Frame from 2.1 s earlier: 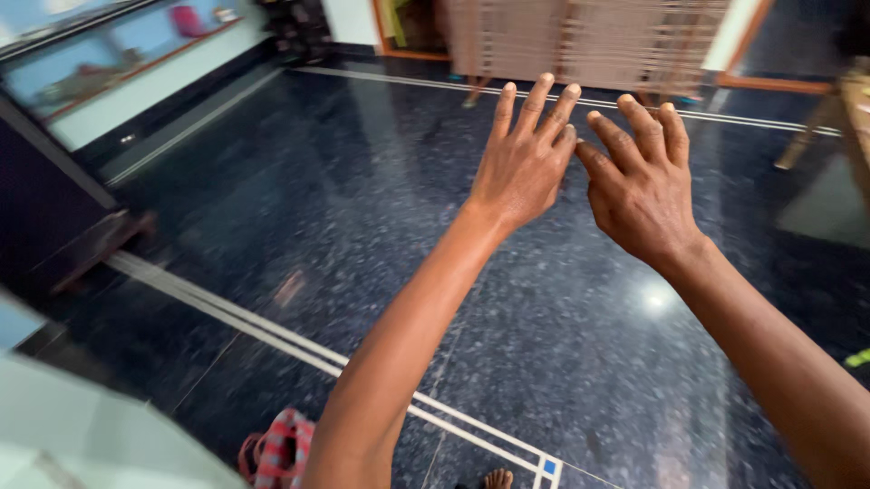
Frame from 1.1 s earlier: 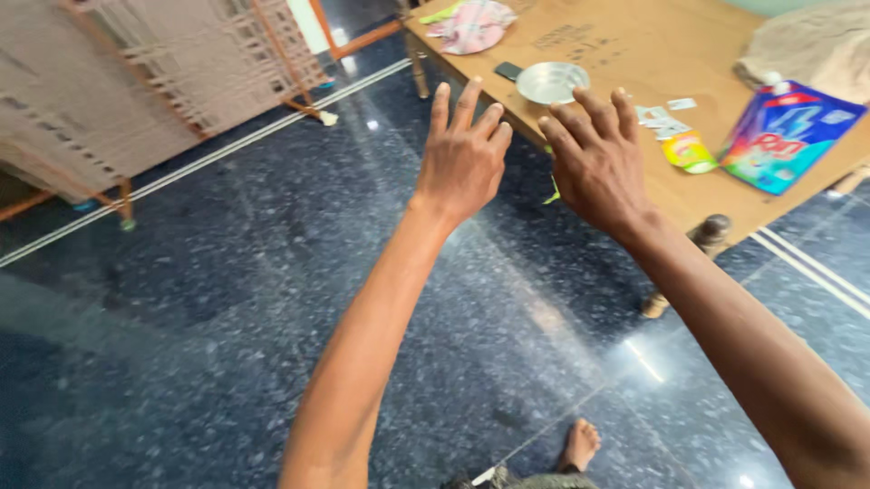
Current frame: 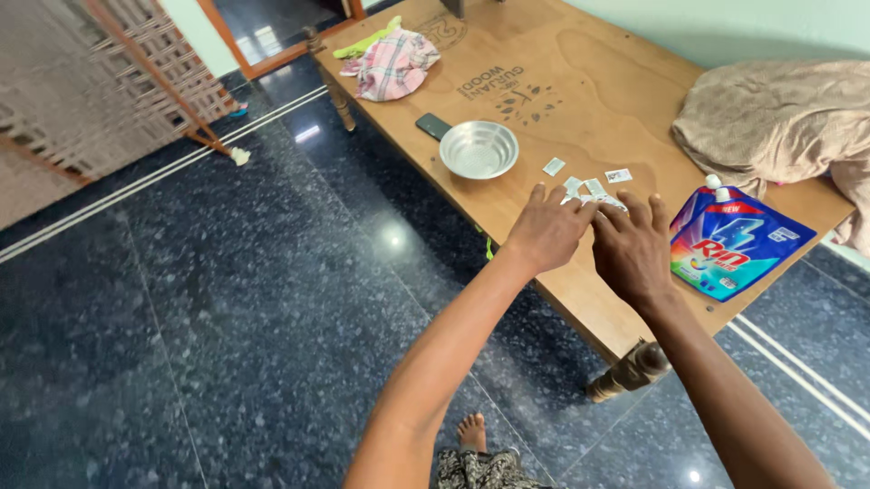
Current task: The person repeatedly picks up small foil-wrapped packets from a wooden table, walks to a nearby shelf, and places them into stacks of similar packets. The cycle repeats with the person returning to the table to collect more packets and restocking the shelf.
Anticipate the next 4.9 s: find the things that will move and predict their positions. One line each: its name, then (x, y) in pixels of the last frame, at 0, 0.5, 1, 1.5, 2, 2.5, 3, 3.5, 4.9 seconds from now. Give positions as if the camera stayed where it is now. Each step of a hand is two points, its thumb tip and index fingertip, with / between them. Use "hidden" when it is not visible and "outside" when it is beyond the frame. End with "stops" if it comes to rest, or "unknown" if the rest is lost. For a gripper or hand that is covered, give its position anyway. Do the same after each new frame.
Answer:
small silver-white foil sachet: hidden (567, 202) (567, 202) (567, 202) (567, 202) (562, 206) (563, 202) (569, 158) (452, 120)
left hand: (570, 227)/(586, 205) (558, 198)/(563, 190) (585, 199)/(590, 189) (566, 216)/(568, 213) (557, 228)/(559, 222) (557, 232)/(556, 227) (555, 223)/(557, 223) (560, 169)/(560, 170) (443, 128)/(442, 120)
right hand: (598, 233)/(592, 211) (617, 215)/(615, 201) (628, 210)/(625, 198) (607, 222)/(604, 214) (575, 223)/(573, 212) (569, 227)/(566, 222) (568, 216)/(566, 211) (571, 171)/(572, 167) (460, 134)/(454, 127)

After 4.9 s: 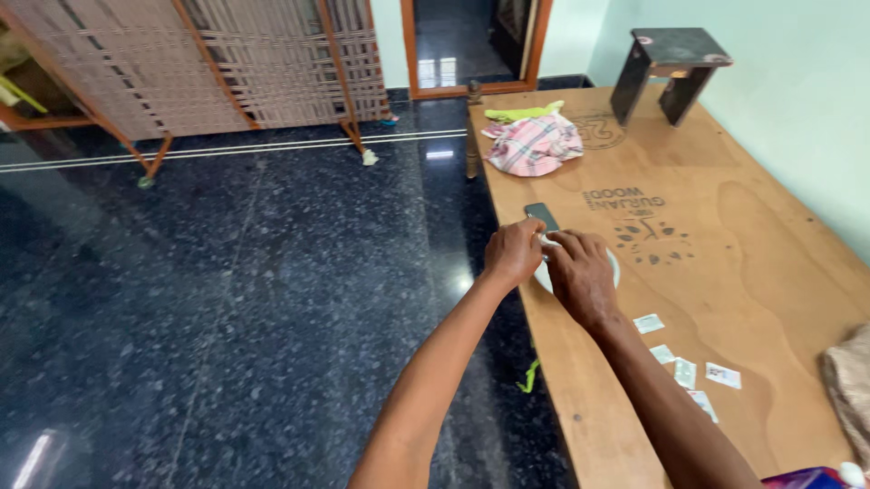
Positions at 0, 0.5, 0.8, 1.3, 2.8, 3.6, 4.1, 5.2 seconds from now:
small silver-white foil sachet: (545, 239) (378, 257) (299, 264) (203, 330) hidden hidden hidden hidden
left hand: (535, 237)/(541, 227) (378, 249)/(387, 237) (306, 262)/(313, 250) (196, 313)/(199, 295) outside unknown
right hand: (548, 258)/(545, 247) (382, 287)/(373, 271) (311, 299)/(298, 284) (208, 363)/(195, 335) unknown

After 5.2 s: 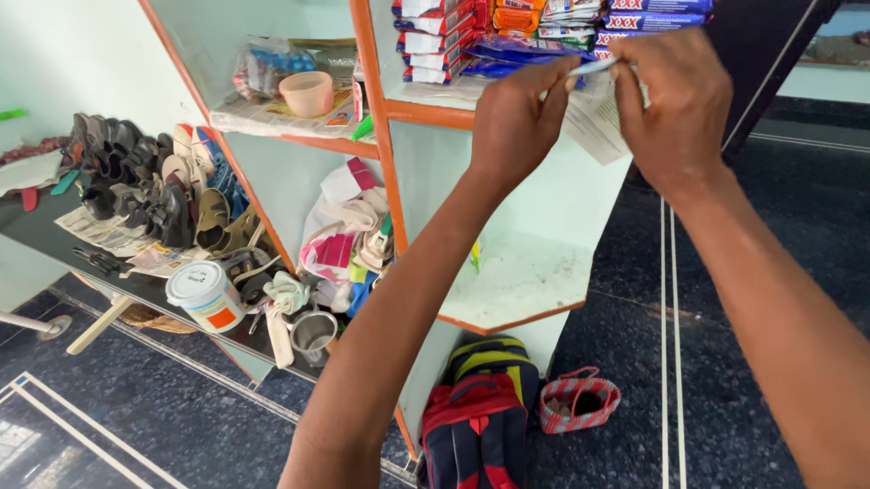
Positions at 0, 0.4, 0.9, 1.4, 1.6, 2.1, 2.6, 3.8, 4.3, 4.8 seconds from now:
small silver-white foil sachet: (590, 68) (586, 6) outside outside outside outside outside outside hidden hidden
left hand: (570, 79)/(574, 56) (573, 36)/outside outside (543, 2)/outside (539, 11)/outside (535, 7)/outside (534, 5)/outside outside outside unknown
right hand: (629, 74)/(622, 59) (618, 19)/(619, 20) outside outside outside outside outside outside outside outside

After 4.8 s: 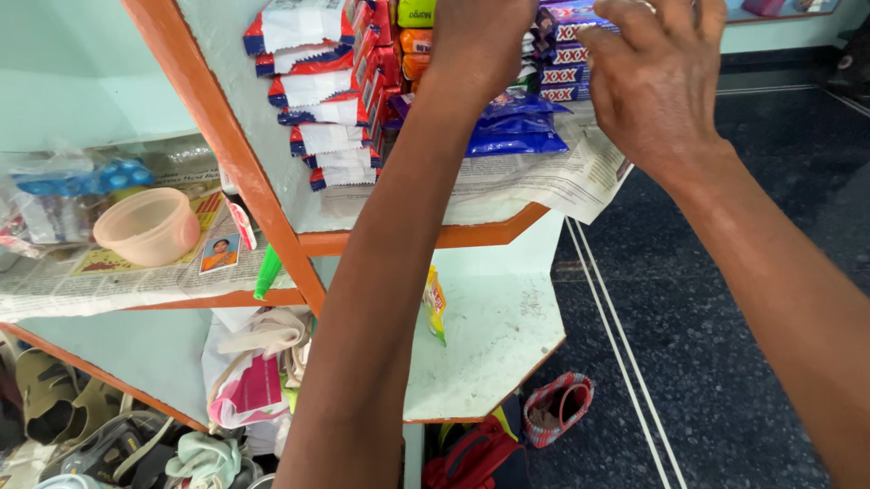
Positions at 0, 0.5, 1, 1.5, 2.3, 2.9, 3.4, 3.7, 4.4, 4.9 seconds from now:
right hand: (611, 67)/(596, 47) (525, 87)/outside (528, 94)/outside (528, 80)/outside (524, 88)/outside (529, 72)/(523, 3) (532, 71)/(530, 3) (570, 70)/(569, 4) (715, 90)/(710, 39) outside

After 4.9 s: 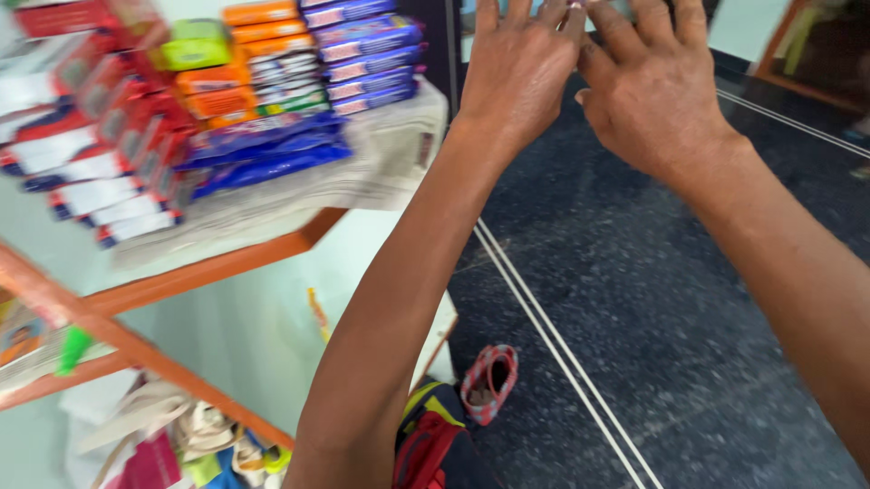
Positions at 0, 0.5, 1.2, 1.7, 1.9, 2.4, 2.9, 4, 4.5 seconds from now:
left hand: (548, 57)/(573, 13) (804, 127)/(857, 78) outside unknown
right hand: (591, 89)/(590, 48) (843, 176)/(864, 111) outside outside unknown

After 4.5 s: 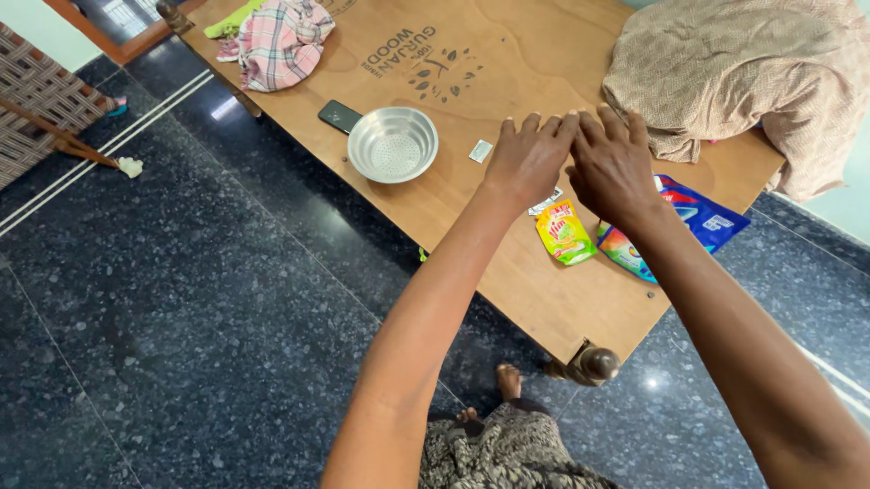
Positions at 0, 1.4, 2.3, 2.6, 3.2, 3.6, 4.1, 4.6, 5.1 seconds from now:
small silver-white foil sachet: hidden hidden (549, 194) (550, 196) (532, 148) (501, 83) (441, 82) (353, 81) (207, 166)
left hand: (550, 161)/(567, 110) (571, 147)/(582, 112) (545, 207)/(549, 192) (539, 208)/(545, 190) (530, 155)/(524, 145) (506, 96)/(503, 84) (442, 61)/(434, 50) (344, 80)/(336, 58) (225, 143)/(216, 130)
right hand: (570, 168)/(573, 115) (581, 152)/(585, 118) (557, 208)/(557, 191) (558, 208)/(558, 204) (543, 157)/(539, 151) (515, 111)/(509, 80) (452, 72)/(440, 38) (365, 93)/(354, 53) (232, 154)/(216, 113)

